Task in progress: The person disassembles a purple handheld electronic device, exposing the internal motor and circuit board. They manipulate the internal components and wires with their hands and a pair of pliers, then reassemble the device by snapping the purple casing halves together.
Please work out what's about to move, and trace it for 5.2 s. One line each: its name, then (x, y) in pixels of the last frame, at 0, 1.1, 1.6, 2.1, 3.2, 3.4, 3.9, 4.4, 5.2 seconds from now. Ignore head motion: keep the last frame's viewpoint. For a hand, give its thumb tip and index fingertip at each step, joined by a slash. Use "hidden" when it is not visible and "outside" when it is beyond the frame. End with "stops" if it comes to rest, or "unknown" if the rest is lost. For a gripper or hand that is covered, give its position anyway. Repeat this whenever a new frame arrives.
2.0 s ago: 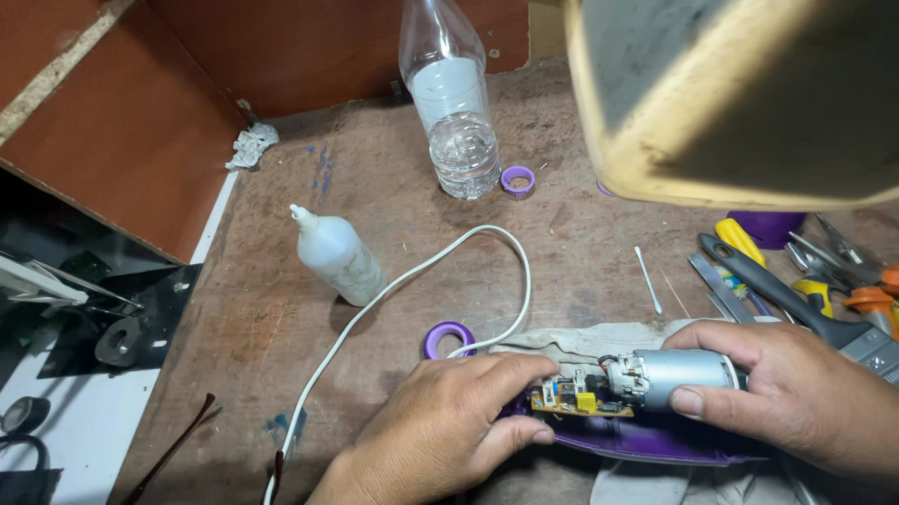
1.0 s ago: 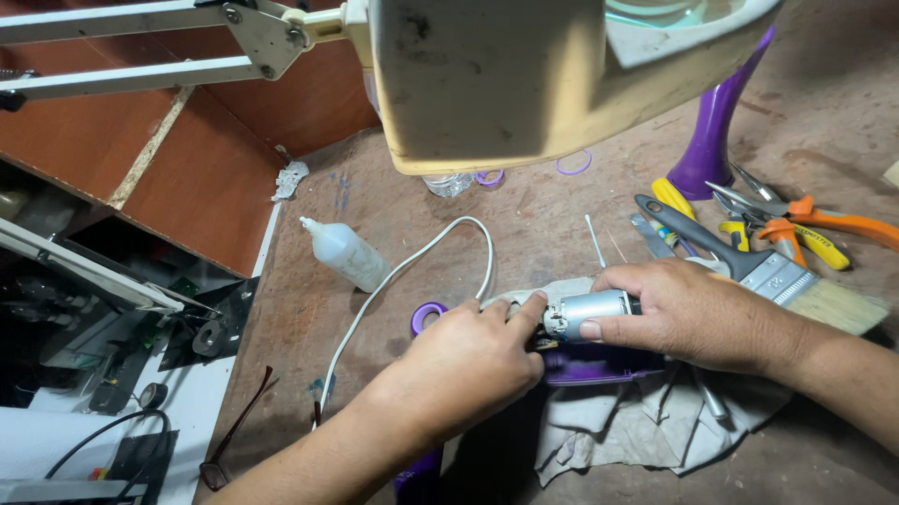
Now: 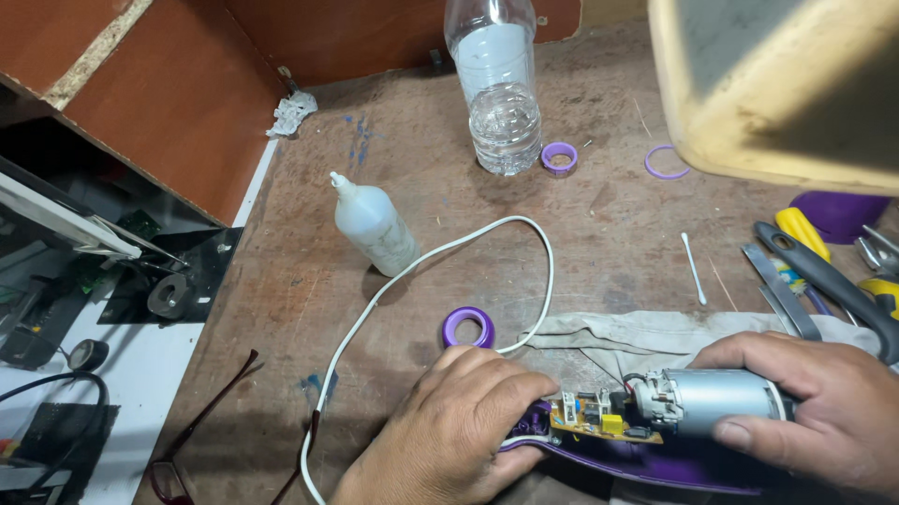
silver motor with circuit board: (674, 407) (731, 324) (681, 351) (630, 332) (566, 410) (541, 387) (600, 402) (589, 382) (583, 380)
open purple casing half: (660, 466) (685, 390) (652, 414) (636, 394) (647, 442) (632, 417) (634, 490) (426, 406) (597, 463)
white power cord: (428, 255) outside (423, 262) stops
left hand: (544, 447)/(549, 392) (580, 321)/(581, 295) (539, 404)/(557, 347) (589, 404)/(580, 297) (611, 470)/(580, 373) (592, 448)/(562, 352) (628, 476)/(610, 365) (615, 461)/(610, 354) (606, 458)/(599, 354)
right hand: (722, 429)/(697, 379) (806, 292)/(737, 304) (749, 343)/(717, 308) (668, 337)/(655, 308) (788, 362)/(780, 325) (729, 412)/(722, 370) (734, 405)/(718, 376) (605, 421)/(600, 436) (592, 409)/(584, 393)

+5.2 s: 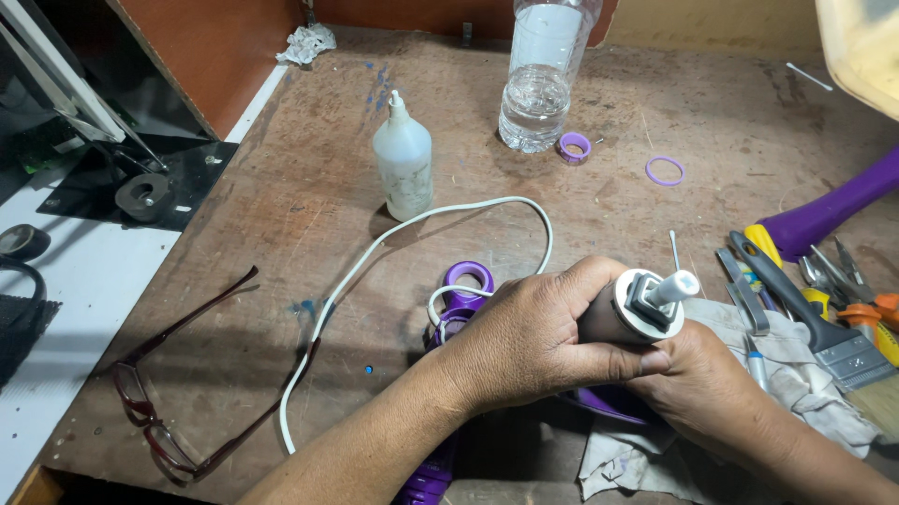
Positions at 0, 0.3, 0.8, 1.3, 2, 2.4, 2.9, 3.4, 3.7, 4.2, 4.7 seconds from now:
silver motor with circuit board: (629, 310) (633, 311) (635, 312) (634, 313) (634, 313) (635, 314) (640, 320) (640, 321) (652, 358) (624, 386) (608, 384)
left hand: (653, 369)/(637, 295) (655, 371)/(640, 300) (658, 372)/(639, 298) (651, 365)/(639, 293) (656, 368)/(642, 296) (660, 372)/(642, 300) (660, 375)/(643, 305) (663, 374)/(645, 306) (662, 406)/(665, 337) (603, 432)/(631, 315) (548, 426)/(538, 364)
right hand: (592, 363)/(584, 350) (598, 373)/(583, 358) (601, 368)/(577, 353) (586, 366)/(561, 338) (593, 356)/(579, 353) (623, 372)/(587, 359) (626, 469)/(578, 386) (623, 462)/(584, 385) (784, 423)/(731, 294) (657, 445)/(653, 377) (621, 433)/(622, 372)

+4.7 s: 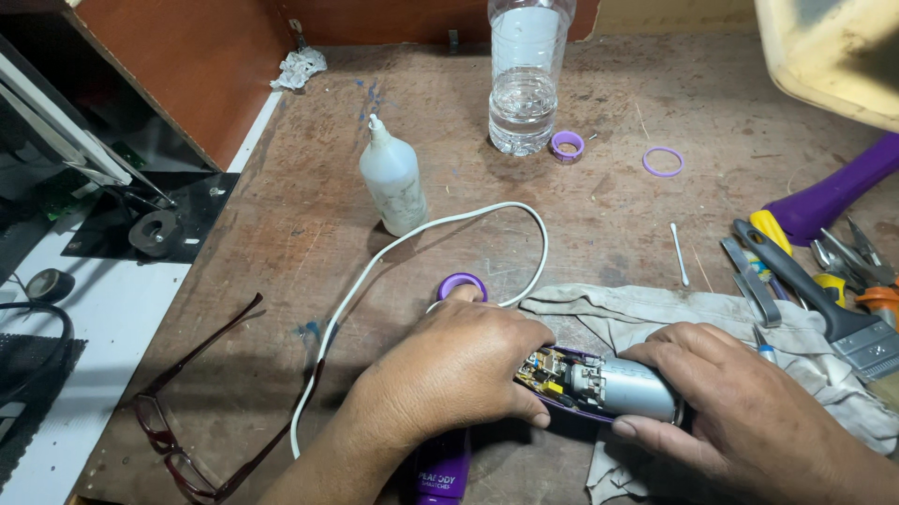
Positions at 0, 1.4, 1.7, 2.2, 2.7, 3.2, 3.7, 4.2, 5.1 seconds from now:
silver motor with circuit board: (604, 384) (620, 370) (637, 363) (654, 345) (641, 350) (650, 349) (673, 337) (672, 334) (672, 341)
open purple casing half: (579, 408) (566, 393) (590, 385) (601, 377) (607, 376) (614, 380) (637, 367) (635, 370) (659, 391)
left hand: (544, 431)/(532, 368) (470, 378)/(502, 307) (453, 380)/(485, 301) (523, 376)/(534, 294) (561, 384)/(553, 329) (566, 367)/(530, 340) (602, 366)/(573, 319) (578, 372)/(577, 319) (609, 387)/(584, 336)
right hand: (621, 432)/(620, 370) (643, 408)/(634, 358) (666, 400)/(655, 347) (679, 384)/(671, 332) (667, 385)/(656, 338) (679, 384)/(661, 334) (701, 379)/(684, 309) (701, 370)/(693, 306) (703, 361)/(683, 329)

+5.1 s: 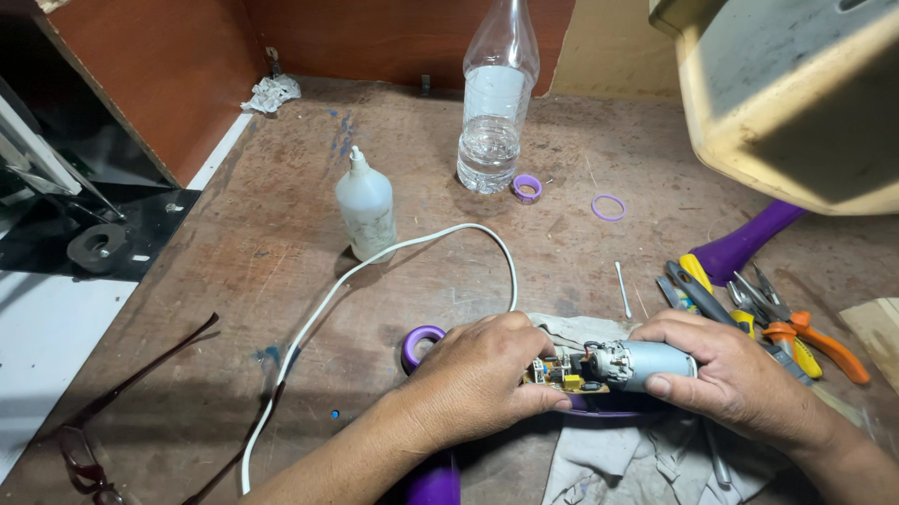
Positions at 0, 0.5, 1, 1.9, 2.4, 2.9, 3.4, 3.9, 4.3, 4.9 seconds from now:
silver motor with circuit board: (621, 366) (617, 365) (613, 368) (611, 379) (614, 378) (611, 379) (607, 381) (613, 399) (606, 401) (598, 388)
open purple casing half: (604, 405) (604, 405) (604, 405) (599, 417) (600, 418) (597, 415) (594, 420) (589, 426) (589, 366) (581, 411)
left hand: (567, 408)/(544, 361) (566, 396)/(546, 370) (568, 398)/(553, 375) (563, 412)/(553, 371) (564, 417)/(558, 367) (565, 418)/(553, 366) (562, 423)/(549, 373) (564, 436)/(554, 375) (560, 427)/(547, 381) (560, 425)/(551, 368)
right hand: (646, 385)/(629, 357) (643, 365)/(622, 367) (642, 370)/(623, 367) (631, 411)/(627, 370) (637, 409)/(628, 366) (631, 410)/(628, 368) (629, 411)/(625, 373) (617, 442)/(612, 377) (613, 436)/(615, 372) (600, 431)/(603, 368)

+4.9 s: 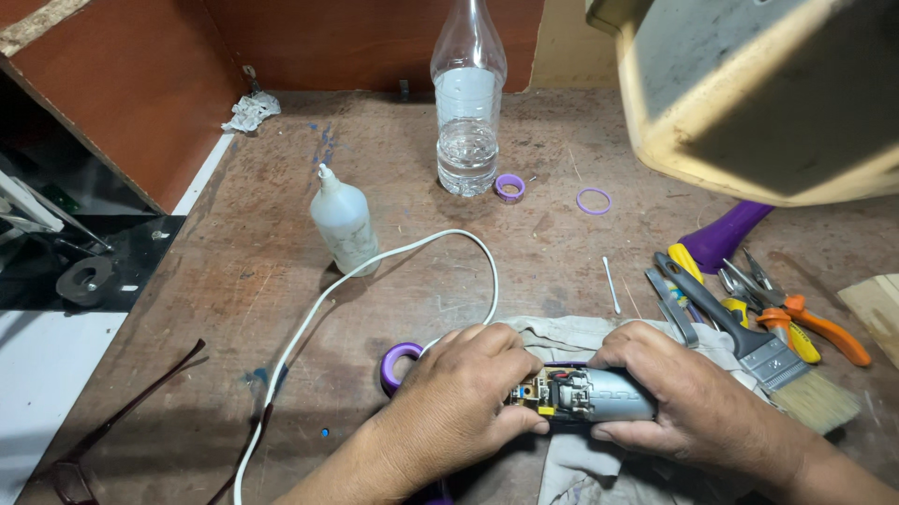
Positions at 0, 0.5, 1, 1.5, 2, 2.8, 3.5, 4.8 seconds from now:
silver motor with circuit board: (587, 394) (583, 384) (578, 380) (581, 377) (626, 378) (652, 389) (642, 392) (606, 397)
open purple casing half: (569, 421) (588, 415) (588, 415) (594, 409) (669, 397) (688, 390) (683, 389) (654, 384)
left hand: (549, 435)/(537, 377) (541, 427)/(534, 366) (543, 421)/(538, 365) (546, 437)/(540, 355) (647, 428)/(624, 357) (664, 422)/(647, 361) (644, 418)/(645, 364) (658, 452)/(621, 363)
right hand: (592, 437)/(593, 372) (672, 402)/(659, 379) (663, 390)/(665, 376) (659, 411)/(650, 368) (650, 422)/(656, 375) (651, 427)/(668, 388) (654, 425)/(668, 393) (635, 418)/(616, 384)

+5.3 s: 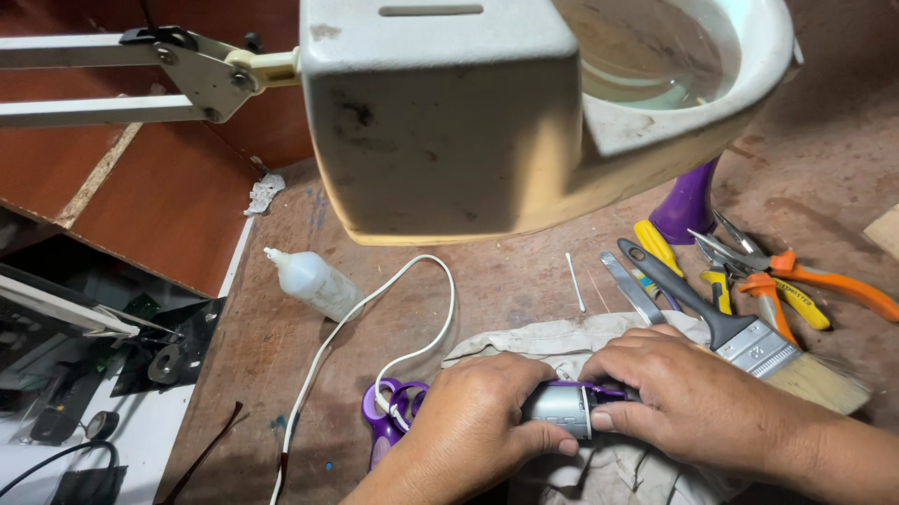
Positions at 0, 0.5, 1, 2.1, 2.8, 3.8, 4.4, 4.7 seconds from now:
silver motor with circuit board: (552, 410) (526, 406) (507, 395) (521, 402) (516, 389) (522, 365) (530, 357) (527, 358)
open purple casing half: (576, 390) (512, 437) (487, 424) (501, 431) (497, 420) (502, 383) (508, 374) (477, 383)
small dark purple plastic insert: hidden hidden hidden hidden hidden (393, 413) (421, 399) (399, 377)
left hand: (577, 452)/(554, 388) (440, 406)/(450, 344) (427, 426)/(446, 395) (438, 413)/(460, 394) (416, 401)/(436, 388) (372, 421)/(388, 415) (409, 412)/(414, 403) (411, 387)/(406, 367)
right hand: (587, 427)/(581, 395) (603, 428)/(579, 354) (527, 413)/(524, 369) (546, 439)/(526, 365) (557, 417)/(533, 351) (532, 388)/(528, 348) (534, 377)/(532, 342) (535, 381)/(532, 343)

